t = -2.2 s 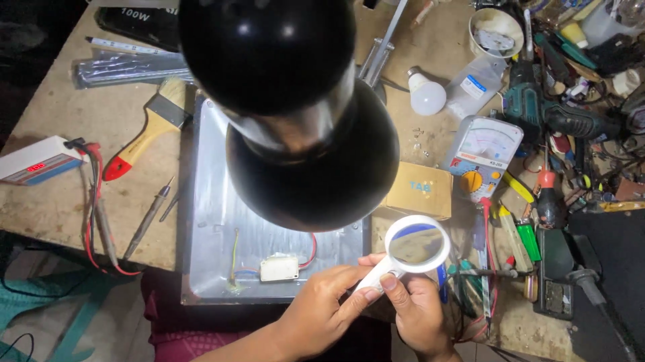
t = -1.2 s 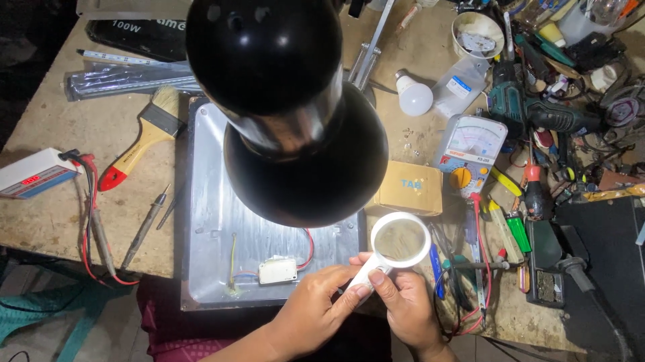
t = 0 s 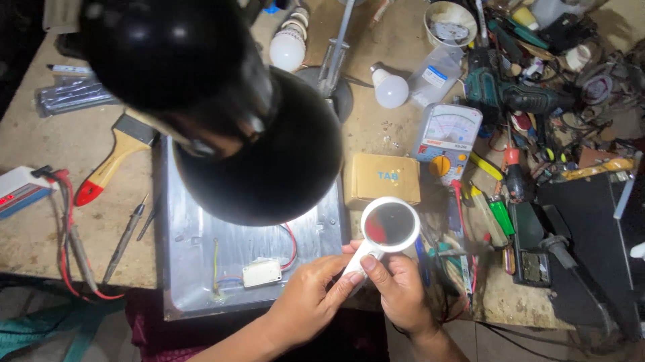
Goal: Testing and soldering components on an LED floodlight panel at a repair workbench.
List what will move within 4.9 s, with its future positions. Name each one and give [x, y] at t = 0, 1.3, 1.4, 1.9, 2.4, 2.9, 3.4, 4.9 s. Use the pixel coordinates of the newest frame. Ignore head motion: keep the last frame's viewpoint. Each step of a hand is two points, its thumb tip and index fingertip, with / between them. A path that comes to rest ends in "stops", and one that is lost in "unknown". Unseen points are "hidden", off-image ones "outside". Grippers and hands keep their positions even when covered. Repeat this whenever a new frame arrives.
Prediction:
white magnifying glass: [377, 241] [107, 272] [45, 284] outside outside [127, 203] stops
test probe with red lead: [80, 254] [80, 254] [80, 254] [80, 254] [80, 254] [80, 254] [66, 238] [192, 207]
test probe with black lead: [124, 241] [124, 241] [124, 241] [131, 221] [79, 285] [259, 326] [322, 305] [274, 213]
left hand: [359, 274]/[366, 265] [105, 326]/[130, 328] [51, 328]/[84, 332] outside outside/[26, 343] [123, 227]/[133, 232] [85, 259]/[77, 249] [202, 208]/[199, 195]
right hand: [366, 257]/[348, 248] [283, 322]/[278, 301] [215, 349]/[211, 331] [124, 257]/[123, 258] [83, 338]/[78, 330] outside/[277, 356] [313, 305]/[314, 291] [260, 214]/[258, 205]

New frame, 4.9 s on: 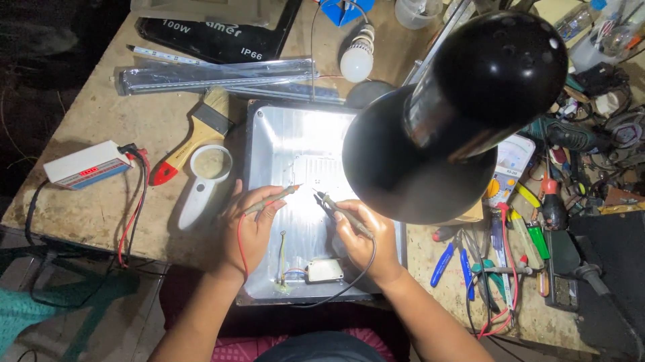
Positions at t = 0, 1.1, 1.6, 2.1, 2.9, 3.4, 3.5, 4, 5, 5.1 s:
test probe with red lead: [270, 200] [270, 201] [270, 201] [272, 201] [430, 239] [434, 229] stops
test probe with black lead: [346, 215] [338, 212] [338, 212] [346, 217] [573, 260] [563, 238] stops
left hand: [283, 203]/[278, 190] [285, 202]/[283, 188] [285, 202]/[284, 189] [285, 203]/[283, 189] [456, 242]/[457, 228] [456, 229]/[455, 219] [458, 229]/[458, 218] [459, 226]/[458, 218] stops
right hand: [336, 215]/[335, 205] [333, 209]/[333, 202] [332, 209]/[333, 201] [339, 216]/[339, 206] [513, 244]/[514, 236] [496, 230]/[496, 219] stops

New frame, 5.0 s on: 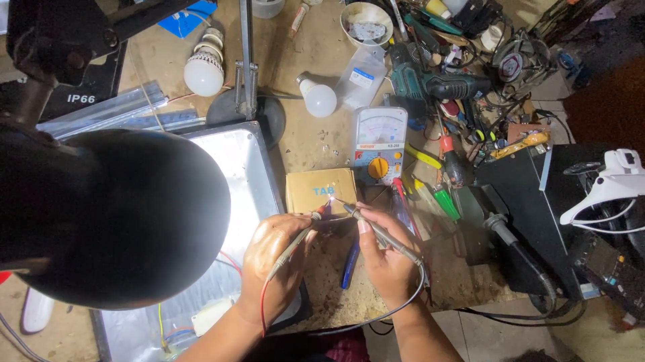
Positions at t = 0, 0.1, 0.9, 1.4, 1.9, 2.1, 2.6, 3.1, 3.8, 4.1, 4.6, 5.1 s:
test probe with red lead: [295, 244] [295, 245] [294, 239] [293, 233] [291, 233] [289, 235] [291, 237] [292, 238] [290, 240] [288, 239] outside hidden
test probe with black lead: [382, 231] [382, 231] [381, 228] [380, 228] [378, 228] [379, 228] [378, 228] [378, 228] [378, 229] [378, 230] [315, 349] outside
left hand: [313, 235]/[309, 225] [313, 235]/[309, 225] [309, 233]/[305, 223] [309, 229]/[304, 218] [308, 229]/[303, 217] [305, 232]/[299, 220] [308, 233]/[304, 222] [307, 233]/[303, 222] [308, 233]/[304, 222] [305, 233]/[302, 222] outside/[153, 349] outside
right hand: [364, 225]/[361, 213] [364, 226]/[361, 212] [362, 221]/[359, 208] [361, 221]/[357, 208] [360, 221]/[357, 209] [362, 220]/[359, 209] [361, 220]/[357, 209] [361, 220]/[358, 209] [360, 221]/[357, 209] [362, 221]/[359, 209] [290, 333]/[289, 311] outside

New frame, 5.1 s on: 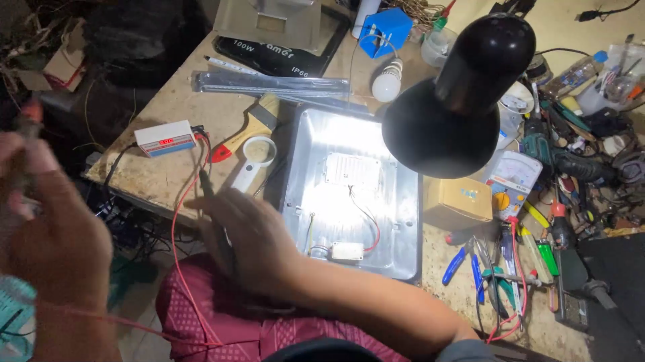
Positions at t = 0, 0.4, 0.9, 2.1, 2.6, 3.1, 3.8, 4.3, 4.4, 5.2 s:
test probe with red lead: [22, 151] [210, 195] [198, 209] [213, 187] stops
test probe with black lead: [215, 211] [250, 162] [232, 187] [238, 191] stops
metal tweezers: hidden hidden hidden hidden [500, 250] [487, 272] [466, 191] [459, 191] stops
left hand: [56, 180]/[53, 187] [213, 196]/[218, 185] [200, 205]/[209, 188] unknown
right hand: [217, 228]/[197, 205] [257, 168]/[246, 159] [239, 202]/[226, 189] [463, 274]/[464, 265] [494, 255]/[497, 262] [492, 297]/[484, 299] [547, 310]/[541, 301] [560, 321]/[555, 319] [558, 321]/[552, 318] [552, 320]/[548, 313]

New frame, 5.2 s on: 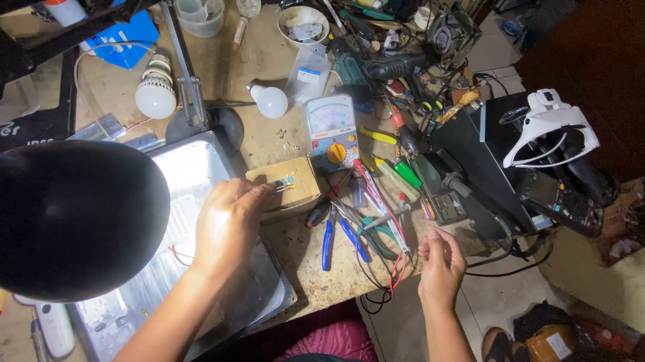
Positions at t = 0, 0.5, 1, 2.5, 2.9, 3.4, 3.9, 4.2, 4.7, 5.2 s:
metal tweezers: [276, 187] [269, 185] [265, 185] [235, 213] [116, 268] [84, 271] [76, 275] [82, 269] [113, 253] [118, 249]
black desk lamp: [63, 219] [63, 219] [63, 219] [63, 219] [63, 219] outside outside [84, 142] [101, 108] [129, 94]
left hand: [261, 197]/[267, 182] [259, 190]/[261, 185] [260, 191]/[263, 188] [226, 224]/[229, 224] [111, 275]/[115, 265] [80, 275]/[76, 268] [73, 283]/[69, 273] [78, 278]/[75, 267] [109, 259]/[109, 253] [112, 253]/[115, 247]
right hand: [434, 235]/[431, 229] [438, 239]/[435, 231] [442, 236]/[440, 230] [411, 232]/[407, 224] [19, 276]/outside outside outside [153, 86]/[171, 36] [172, 87]/[194, 45] [179, 80]/[192, 47]

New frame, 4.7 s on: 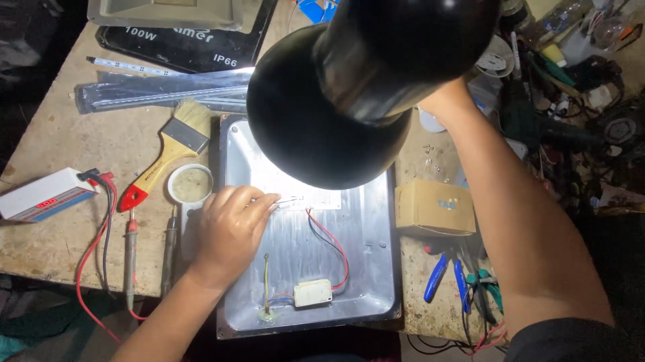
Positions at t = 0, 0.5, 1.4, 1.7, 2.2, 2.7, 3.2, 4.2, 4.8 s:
black desk lamp: [358, 75] [437, 88] [413, 94] stops
grey soldering iron: [604, 303] [604, 303] [604, 303] [604, 303] [592, 297] [596, 289] [386, 227] [360, 227] [359, 225]
left hand: [275, 205]/[275, 200] [277, 201]/[281, 196] [268, 191]/[276, 188] [273, 194]/[278, 192] [274, 199]/[280, 194] [273, 197]/[284, 193] [272, 196]/[284, 192] [267, 197]/[283, 193] [267, 198]/[283, 193]
right hand: [407, 79]/[444, 48] [423, 77]/[451, 52] [571, 324]/[574, 316] [595, 315]/[584, 313] [616, 326]/[607, 305] [584, 335]/[603, 320] [397, 236]/[393, 222] [355, 233]/[361, 226] [355, 231]/[361, 224]

